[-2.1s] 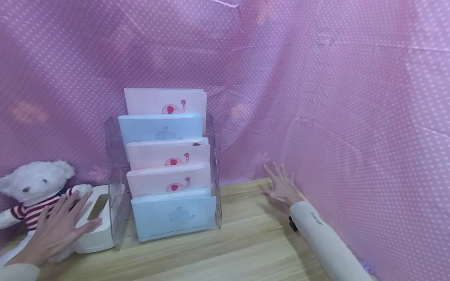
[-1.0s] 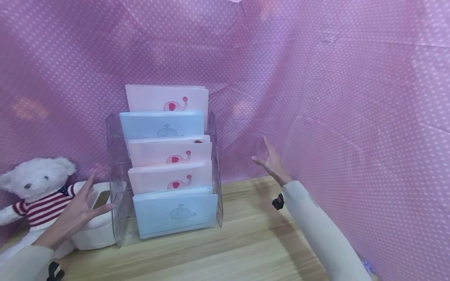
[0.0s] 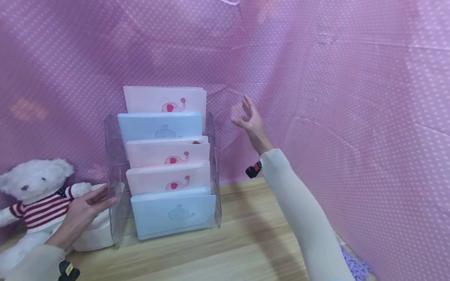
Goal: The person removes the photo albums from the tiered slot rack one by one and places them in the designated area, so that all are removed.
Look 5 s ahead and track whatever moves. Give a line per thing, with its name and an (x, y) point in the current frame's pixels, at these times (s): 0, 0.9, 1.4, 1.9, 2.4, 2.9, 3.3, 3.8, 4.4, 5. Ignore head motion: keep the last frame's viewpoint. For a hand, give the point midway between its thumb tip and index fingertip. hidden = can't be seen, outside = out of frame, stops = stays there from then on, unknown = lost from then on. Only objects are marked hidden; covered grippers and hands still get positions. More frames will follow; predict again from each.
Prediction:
pink photo album with elephant: (166, 107) (166, 107) (166, 107) (167, 107) (166, 107) (164, 106) (162, 105) (165, 97) (171, 87) (181, 84)
right hand: (236, 107) (207, 92) (199, 93) (190, 93) (187, 94) (185, 93) (184, 92) (187, 84) (196, 74) (206, 71)

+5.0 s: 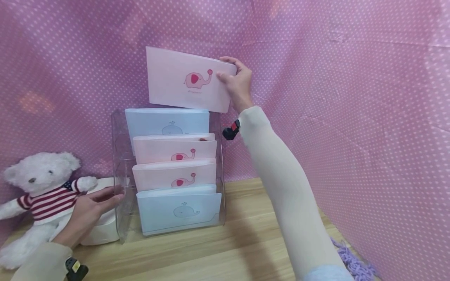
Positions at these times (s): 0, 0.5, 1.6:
pink photo album with elephant: (190, 80) (204, 81) (237, 94)
right hand: (216, 67) (230, 71) (264, 89)

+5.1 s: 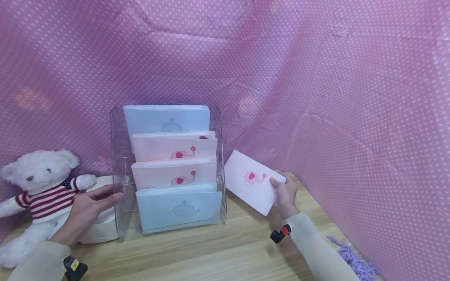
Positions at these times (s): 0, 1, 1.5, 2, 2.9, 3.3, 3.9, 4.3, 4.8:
pink photo album with elephant: (252, 181) (244, 198) stops
right hand: (270, 175) (258, 197) (256, 203) (256, 206) (255, 203) (255, 201) (257, 176) (257, 158) (252, 140)

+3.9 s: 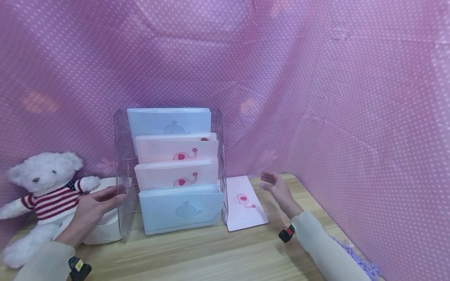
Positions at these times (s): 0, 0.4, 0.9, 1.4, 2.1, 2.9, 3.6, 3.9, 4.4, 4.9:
right hand: (259, 177) (258, 160) (254, 142) (246, 125) (225, 111) (200, 112) (183, 116) (180, 117) (180, 116) (184, 113)

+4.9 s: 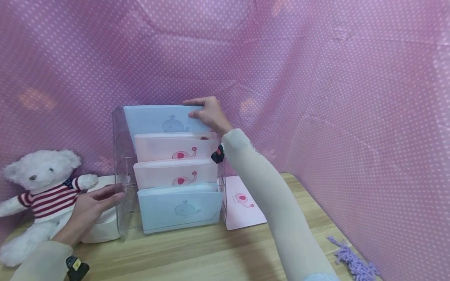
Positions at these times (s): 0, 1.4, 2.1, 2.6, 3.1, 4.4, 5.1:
blue photo album with whale: (168, 126) (188, 105) (209, 101) (223, 104) (239, 111) (266, 130) (273, 149)
right hand: (183, 110) (208, 90) (232, 92) (248, 97) (265, 107) (289, 131) (295, 149)

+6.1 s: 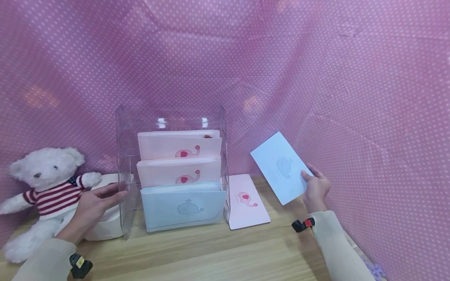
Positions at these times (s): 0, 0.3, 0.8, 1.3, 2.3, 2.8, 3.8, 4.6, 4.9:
blue photo album with whale: (281, 167) (282, 171) (282, 177) (282, 182) (278, 188) (277, 192) stops
right hand: (302, 166) (303, 170) (301, 175) (300, 179) (297, 187) (294, 192) (292, 196) (295, 172) (292, 153)

